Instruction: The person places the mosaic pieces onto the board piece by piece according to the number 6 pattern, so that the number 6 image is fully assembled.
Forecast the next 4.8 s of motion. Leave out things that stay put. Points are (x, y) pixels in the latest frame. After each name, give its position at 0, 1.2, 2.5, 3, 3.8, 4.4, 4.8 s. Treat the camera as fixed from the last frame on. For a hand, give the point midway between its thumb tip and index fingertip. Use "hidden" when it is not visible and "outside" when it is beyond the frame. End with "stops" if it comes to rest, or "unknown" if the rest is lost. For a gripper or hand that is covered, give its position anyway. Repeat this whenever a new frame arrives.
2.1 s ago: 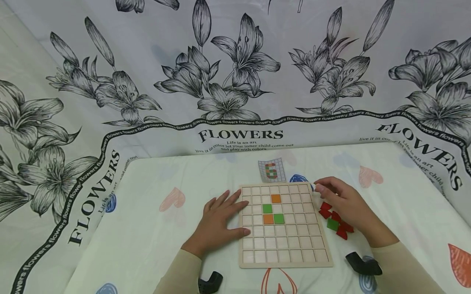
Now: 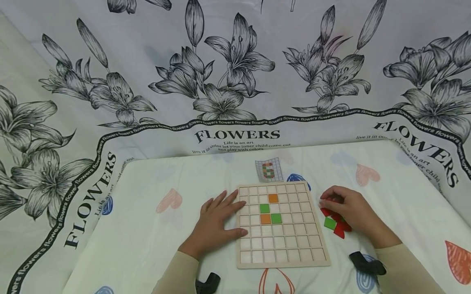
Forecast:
red quarter-circle mosaic piece: (324, 202) (309, 200) (264, 198) stops
right hand: (317, 202) (305, 198) (260, 194) (259, 196) (256, 193) (264, 183) (283, 181)

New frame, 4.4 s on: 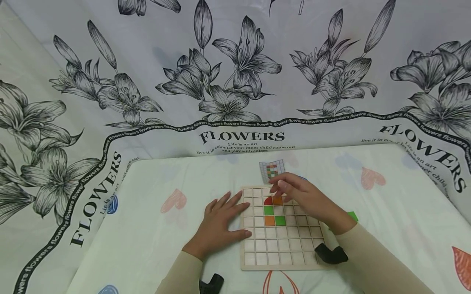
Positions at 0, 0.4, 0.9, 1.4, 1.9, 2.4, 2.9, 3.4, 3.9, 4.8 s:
green square mosaic piece: (353, 216) (353, 216) (353, 216) (353, 216) (353, 216) (353, 216) (353, 215) (354, 211) (351, 207) (315, 223)
right hand: (269, 184) (289, 183) (318, 187) (338, 195) (346, 205) (345, 213) (346, 217) (347, 214) (345, 208) (309, 222)

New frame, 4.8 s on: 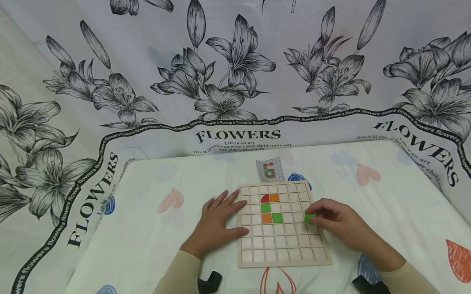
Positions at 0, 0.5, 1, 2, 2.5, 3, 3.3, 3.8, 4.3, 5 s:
green square mosaic piece: (310, 219) (291, 224) (273, 228) (267, 230) stops
right hand: (305, 218) (285, 223) (265, 226) (260, 228) (257, 230) (259, 225) (260, 220) (269, 212) (294, 204) (324, 196)

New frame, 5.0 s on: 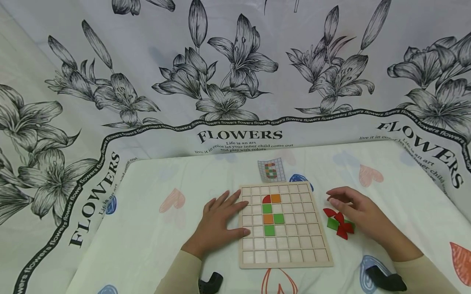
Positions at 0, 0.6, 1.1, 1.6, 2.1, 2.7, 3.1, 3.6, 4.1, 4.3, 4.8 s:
red quarter-circle mosaic piece: (329, 212) (329, 212) (331, 212) (334, 214) (335, 213) (334, 209) (324, 216) (305, 238) (282, 244) (275, 245) (270, 242)
right hand: (326, 197) (325, 211) (325, 216) (328, 216) (328, 214) (328, 207) (319, 215) (297, 235) (272, 242) (264, 243) (261, 242)

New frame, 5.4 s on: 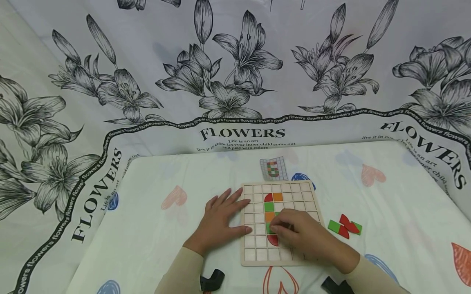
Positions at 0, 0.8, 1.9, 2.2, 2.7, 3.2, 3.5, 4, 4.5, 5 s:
red quarter-circle mosaic piece: (352, 228) (352, 228) (352, 228) (352, 228) (355, 225) (358, 216) (359, 214) (350, 208) (335, 203) (317, 195)
right hand: (266, 232) (284, 213) (339, 204) (345, 213) (348, 222) (349, 215) (351, 212) (345, 209) (327, 205) (309, 197)

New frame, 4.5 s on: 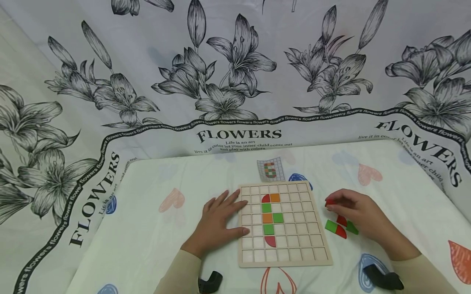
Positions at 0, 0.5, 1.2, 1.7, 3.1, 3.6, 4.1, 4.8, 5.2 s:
red quarter-circle mosaic piece: (330, 203) (312, 195) (290, 193) (286, 196) stops
right hand: (323, 205) (306, 198) (286, 190) (282, 195) (280, 190) (284, 181) (288, 178) (307, 182) (318, 186)

